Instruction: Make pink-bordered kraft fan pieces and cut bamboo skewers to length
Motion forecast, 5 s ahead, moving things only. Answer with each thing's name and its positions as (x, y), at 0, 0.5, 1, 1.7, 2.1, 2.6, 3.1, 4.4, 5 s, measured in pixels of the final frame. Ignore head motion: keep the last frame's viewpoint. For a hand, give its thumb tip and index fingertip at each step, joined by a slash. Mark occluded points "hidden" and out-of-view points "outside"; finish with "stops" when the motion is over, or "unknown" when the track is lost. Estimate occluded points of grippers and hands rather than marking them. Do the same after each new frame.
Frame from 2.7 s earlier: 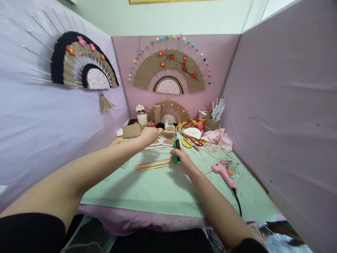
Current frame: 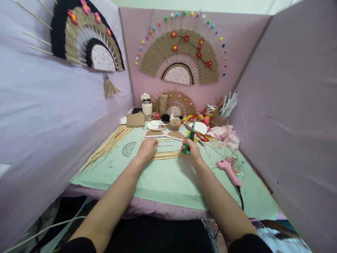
green-handled cutting pliers: (191, 138) (191, 138) (193, 137) (193, 136) (191, 137) (191, 137) (189, 138) (187, 139) (180, 140)
bamboo skewers: hidden (168, 152) (166, 152) (151, 132) (139, 118) (156, 121) (153, 120) (158, 120) (172, 115)
left hand: (158, 143)/(157, 147) (161, 145)/(160, 148) (159, 151)/(158, 154) unknown
right hand: (184, 140)/(186, 138) (184, 140)/(187, 138) (186, 139)/(189, 137) (185, 139)/(189, 137) (184, 139)/(187, 137) (183, 140)/(186, 137) (182, 140)/(185, 138) (180, 141)/(182, 138) (174, 145)/(176, 141)

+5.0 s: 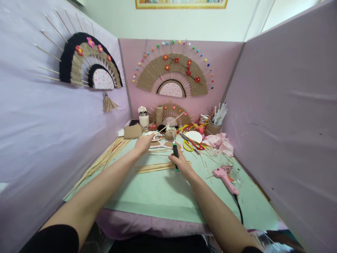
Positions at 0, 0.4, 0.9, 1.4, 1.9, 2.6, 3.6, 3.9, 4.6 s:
green-handled cutting pliers: (175, 150) (176, 151) (177, 150) (177, 150) (177, 150) (181, 151) (186, 148) (185, 148) (195, 147)
bamboo skewers: (167, 126) (169, 131) (169, 133) (169, 135) (169, 136) (172, 138) (158, 151) (157, 155) hidden
left hand: (151, 140)/(154, 140) (152, 135)/(155, 135) (153, 134)/(155, 133) (155, 136)/(156, 136) (156, 137)/(157, 137) (163, 137)/(163, 137) (148, 150)/(150, 150) (149, 151)/(151, 152) (156, 157)/(156, 160)
right hand: (169, 156)/(171, 152) (170, 155)/(171, 154) (172, 153)/(173, 153) (172, 153)/(173, 152) (172, 153)/(173, 151) (174, 153)/(178, 153) (180, 147)/(184, 150) (179, 148)/(182, 150) (190, 143)/(191, 146)

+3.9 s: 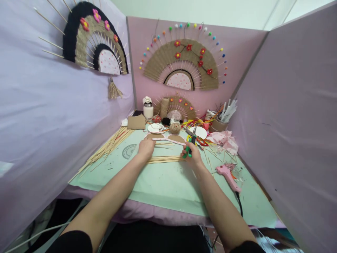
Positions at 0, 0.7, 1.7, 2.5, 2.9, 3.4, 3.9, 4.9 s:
green-handled cutting pliers: (191, 142) (202, 142) (204, 142) (198, 141) (197, 141) stops
bamboo skewers: hidden (168, 156) (157, 118) (161, 123) (155, 122) (149, 123) (156, 125) (159, 123)
left hand: (153, 143)/(154, 144) (160, 149)/(160, 152) (147, 136)/(150, 134) (162, 143)/(161, 145) (160, 144)/(157, 146) (158, 144)/(156, 147) (159, 145)/(159, 147) (159, 146)/(160, 148)
right hand: (185, 142)/(188, 144) (197, 138)/(198, 141) (199, 139)/(200, 140) (193, 139)/(193, 142) (192, 139)/(192, 141) (191, 138)/(191, 142) (192, 138)/(191, 142) (189, 140)/(190, 142)

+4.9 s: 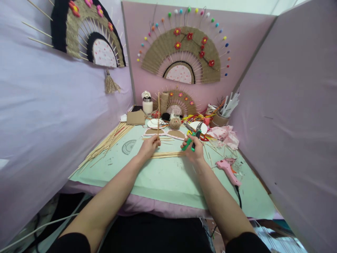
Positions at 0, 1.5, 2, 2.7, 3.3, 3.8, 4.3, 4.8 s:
green-handled cutting pliers: (195, 136) (193, 135) (186, 138) (181, 139) stops
bamboo skewers: (158, 118) (157, 118) (166, 111) (174, 121) (172, 122) stops
left hand: (158, 141)/(159, 143) (158, 141)/(159, 142) (156, 132)/(157, 134) (155, 122)/(156, 123) (157, 121)/(158, 123) stops
right hand: (189, 135)/(190, 137) (188, 136)/(188, 135) (179, 140)/(181, 135) (175, 143)/(177, 142) stops

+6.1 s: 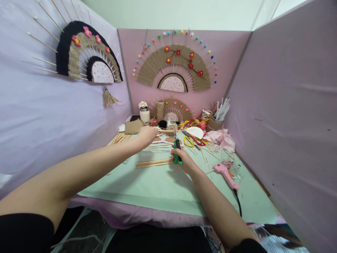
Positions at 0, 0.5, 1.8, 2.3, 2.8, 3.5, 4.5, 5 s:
green-handled cutting pliers: (177, 146) (177, 146) (177, 147) (177, 147) (182, 146) (186, 142) stops
bamboo skewers: (166, 131) (166, 131) (166, 133) (167, 133) (171, 133) (170, 132) (158, 150) (163, 149)
left hand: (152, 133)/(153, 134) (152, 133)/(153, 134) (152, 135)/(153, 135) (153, 135)/(155, 135) (162, 134)/(162, 134) (160, 136)/(162, 135) (150, 150)/(151, 153) (156, 155)/(159, 156)
right hand: (172, 150)/(173, 148) (172, 150)/(173, 149) (171, 151)/(172, 149) (172, 151)/(173, 149) (175, 149)/(179, 149) (180, 144)/(184, 144) stops

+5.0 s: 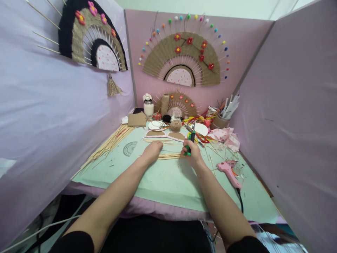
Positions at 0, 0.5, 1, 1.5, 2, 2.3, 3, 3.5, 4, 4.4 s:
green-handled cutting pliers: (192, 139) (195, 137) (198, 138) (200, 139) (200, 138) (198, 138) (196, 137) (194, 138) (193, 137) (191, 138)
bamboo skewers: hidden (169, 154) (168, 155) (167, 154) (138, 117) (146, 124) (159, 121) (159, 122) (152, 117) (156, 119)
left hand: (160, 149)/(162, 150) (160, 146)/(159, 149) (163, 154)/(162, 155) (161, 149)/(161, 151) (143, 132)/(148, 132) (154, 135)/(156, 137) (160, 144)/(163, 142) (160, 145)/(162, 145) (158, 139)/(158, 143) (158, 137)/(161, 141)
right hand: (184, 141)/(187, 140) (187, 140)/(191, 138) (190, 139)/(193, 138) (193, 138)/(196, 138) (192, 138)/(195, 139) (189, 139)/(193, 139) (188, 139)/(191, 138) (187, 140)/(189, 137) (186, 140)/(188, 139) (185, 140)/(187, 139)

